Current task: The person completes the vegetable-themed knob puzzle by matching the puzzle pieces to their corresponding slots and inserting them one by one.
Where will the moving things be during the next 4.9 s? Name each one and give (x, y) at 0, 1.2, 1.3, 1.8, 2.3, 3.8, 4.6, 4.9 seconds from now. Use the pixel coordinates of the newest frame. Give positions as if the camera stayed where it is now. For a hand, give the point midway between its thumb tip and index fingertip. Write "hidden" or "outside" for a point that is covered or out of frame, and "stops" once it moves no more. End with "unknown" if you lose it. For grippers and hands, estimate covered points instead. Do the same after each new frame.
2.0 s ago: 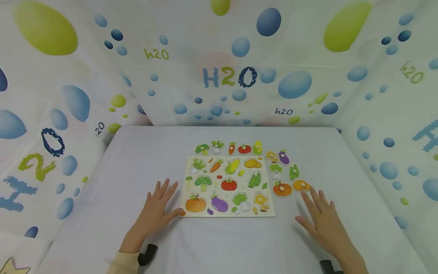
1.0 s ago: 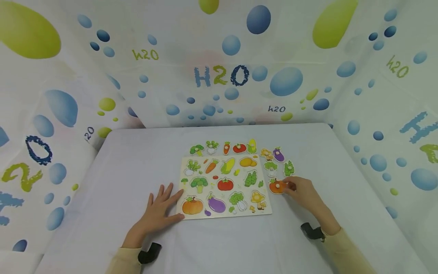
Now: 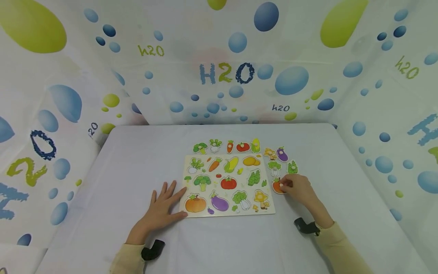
orange pumpkin puzzle piece: (281, 186) (209, 196) (205, 198) (196, 203) stops
right hand: (275, 186) (204, 195) (200, 198) (191, 202) (190, 203) (192, 201) (281, 179) (298, 179)

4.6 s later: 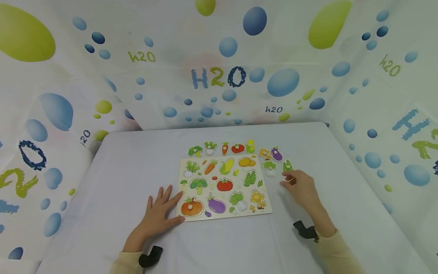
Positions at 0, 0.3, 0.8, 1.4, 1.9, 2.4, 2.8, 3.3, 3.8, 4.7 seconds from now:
yellow-orange potato puzzle piece: (296, 181) (296, 181) (296, 180) (296, 180) (296, 180) (286, 170) (264, 163) (247, 163) stops
right hand: (276, 179) (294, 177) (291, 180) (291, 181) (292, 181) (282, 171) (259, 163) (242, 163) stops

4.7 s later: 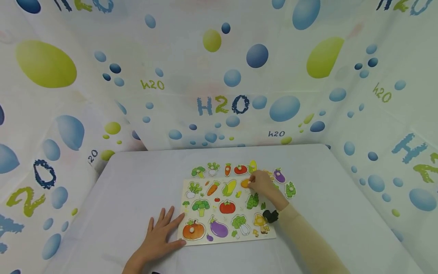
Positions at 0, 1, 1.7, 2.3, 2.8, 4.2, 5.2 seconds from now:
green pea pod puzzle piece: (290, 190) (290, 190) (290, 189) (283, 184) (261, 192) (252, 200) (252, 199)
right hand: (244, 184) (284, 181) (285, 190) (279, 184) (258, 192) (247, 201) (262, 186)

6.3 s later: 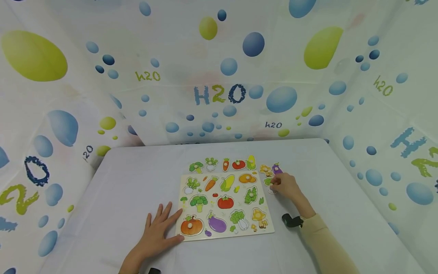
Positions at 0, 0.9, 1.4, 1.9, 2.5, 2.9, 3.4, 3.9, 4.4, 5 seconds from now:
green and white cabbage puzzle piece: (271, 183) (270, 182) (240, 169) (213, 172) (218, 193) (234, 213) (239, 219) stops
right hand: (266, 186) (266, 183) (234, 172) (208, 175) (214, 194) (231, 214) (235, 220) (234, 220) (234, 220) (242, 200)

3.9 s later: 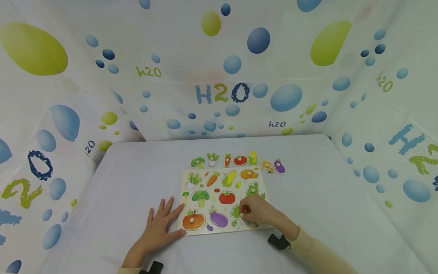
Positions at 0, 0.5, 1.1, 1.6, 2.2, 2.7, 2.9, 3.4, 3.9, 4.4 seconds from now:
purple eggplant puzzle piece: (279, 167) (279, 167) (279, 167) (279, 167) (279, 166) (279, 166) (279, 166) (272, 165) (247, 180) (227, 200)
right hand: (236, 216) (236, 216) (243, 197) (273, 161) (272, 164) (273, 165) (274, 164) (264, 165) (239, 180) (219, 200)

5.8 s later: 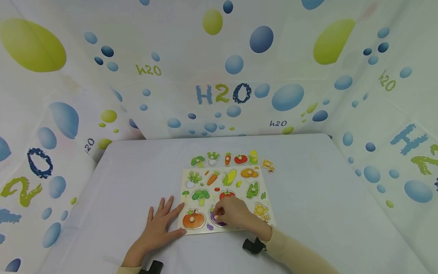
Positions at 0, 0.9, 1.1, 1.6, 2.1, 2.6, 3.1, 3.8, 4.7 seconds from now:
yellow mushroom puzzle piece: (268, 165) (268, 165) (268, 165) (268, 165) (268, 165) (267, 165) (272, 166) (269, 191) (262, 211)
right hand: (210, 218) (225, 190) (241, 170) (265, 158) (263, 162) (262, 164) (267, 166) (262, 191) (255, 212)

